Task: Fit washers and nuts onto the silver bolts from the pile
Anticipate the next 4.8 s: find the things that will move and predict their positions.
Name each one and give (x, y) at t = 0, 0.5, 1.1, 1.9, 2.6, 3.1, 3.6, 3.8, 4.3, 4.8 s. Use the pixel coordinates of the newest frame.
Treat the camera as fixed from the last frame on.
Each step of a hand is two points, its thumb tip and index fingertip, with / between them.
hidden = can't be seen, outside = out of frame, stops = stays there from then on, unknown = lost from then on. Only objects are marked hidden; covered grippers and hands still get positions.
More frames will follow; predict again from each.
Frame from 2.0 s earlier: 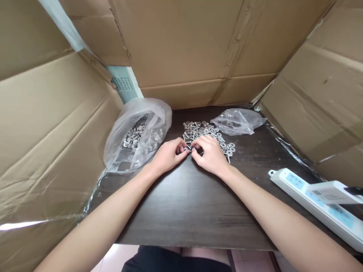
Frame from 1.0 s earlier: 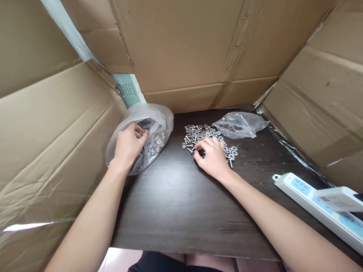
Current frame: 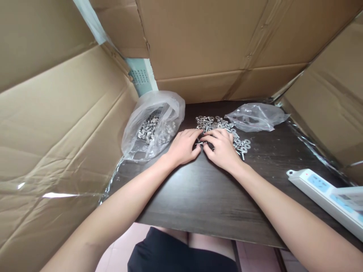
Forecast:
left hand: (199, 144)/(203, 132) (199, 145)/(202, 131) (195, 141)/(199, 128) (192, 139)/(196, 136) (193, 139)/(196, 137) (200, 141)/(203, 133) (198, 140)/(202, 130) (199, 141)/(202, 131) (201, 141)/(206, 135) (199, 141)/(202, 137)
right hand: (204, 142)/(200, 142) (207, 140)/(202, 141) (200, 142)/(193, 138) (206, 140)/(201, 140) (206, 145)/(204, 143) (207, 138)/(204, 138) (206, 140)/(199, 139) (205, 139)/(199, 139) (208, 137)/(207, 137) (207, 138)/(205, 140)

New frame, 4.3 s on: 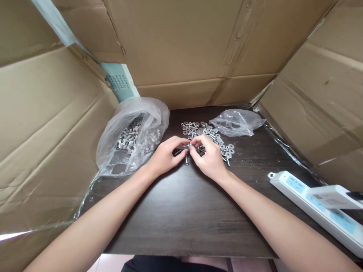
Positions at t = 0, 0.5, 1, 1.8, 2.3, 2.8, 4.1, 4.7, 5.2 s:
silver bolt: (186, 147) (185, 147) (185, 146) (180, 141) (180, 143) (182, 146) (185, 147) stops
left hand: (186, 150)/(191, 143) (184, 150)/(187, 146) (187, 150)/(186, 145) (182, 145)/(178, 143) (183, 146)/(180, 145) (183, 148)/(181, 148) (185, 147)/(187, 147) stops
right hand: (193, 145)/(192, 146) (191, 147)/(189, 149) (191, 145)/(190, 149) (186, 148)/(184, 146) (185, 149)/(184, 148) (188, 147)/(185, 146) (191, 146)/(185, 147) (190, 148)/(186, 147) (190, 146)/(189, 149)

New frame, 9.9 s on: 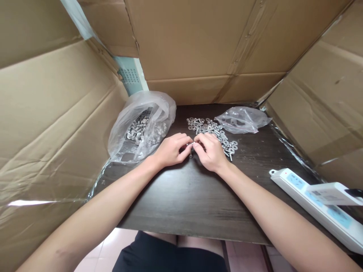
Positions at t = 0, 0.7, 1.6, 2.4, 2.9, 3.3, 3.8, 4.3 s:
left hand: (191, 146)/(190, 149) (192, 147)/(191, 149) (191, 145)/(193, 145) (194, 147)/(194, 145) (193, 147)/(193, 144) (193, 147)/(192, 142) (192, 145)/(192, 140) (192, 147)/(190, 145)

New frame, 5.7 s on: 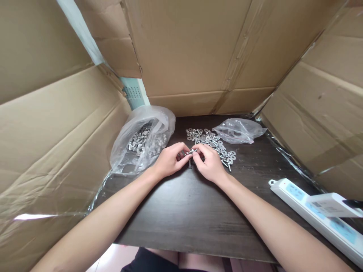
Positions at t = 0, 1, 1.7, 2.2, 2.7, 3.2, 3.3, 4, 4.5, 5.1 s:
right hand: (194, 152)/(191, 152) (194, 153)/(191, 151) (195, 153)/(190, 147) (194, 152)/(191, 152) (192, 153)/(191, 153) (193, 151)/(193, 156) (192, 151)/(194, 157) (193, 152)/(195, 160) (193, 152)/(194, 160) (192, 156)/(191, 157)

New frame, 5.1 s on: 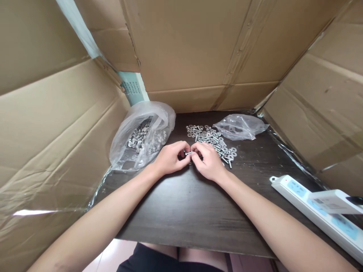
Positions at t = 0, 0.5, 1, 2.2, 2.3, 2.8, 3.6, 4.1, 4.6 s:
silver bolt: (189, 153) (189, 153) (189, 152) (190, 152) (189, 151) (186, 147) (189, 150) stops
small silver nut: (191, 153) (190, 153) (190, 151) (190, 152) (190, 151) (187, 146) (190, 150) stops
left hand: (188, 157)/(188, 155) (189, 156)/(189, 153) (190, 156)/(191, 152) (189, 155)/(189, 152) (189, 153)/(189, 151) (186, 149)/(185, 148) (188, 152)/(188, 151) stops
right hand: (192, 153)/(191, 155) (193, 150)/(193, 156) (193, 149)/(196, 157) (197, 153)/(194, 154) (197, 153)/(194, 155) (197, 152)/(189, 148) (193, 152)/(194, 155) (192, 152)/(192, 153) (191, 154)/(195, 158)

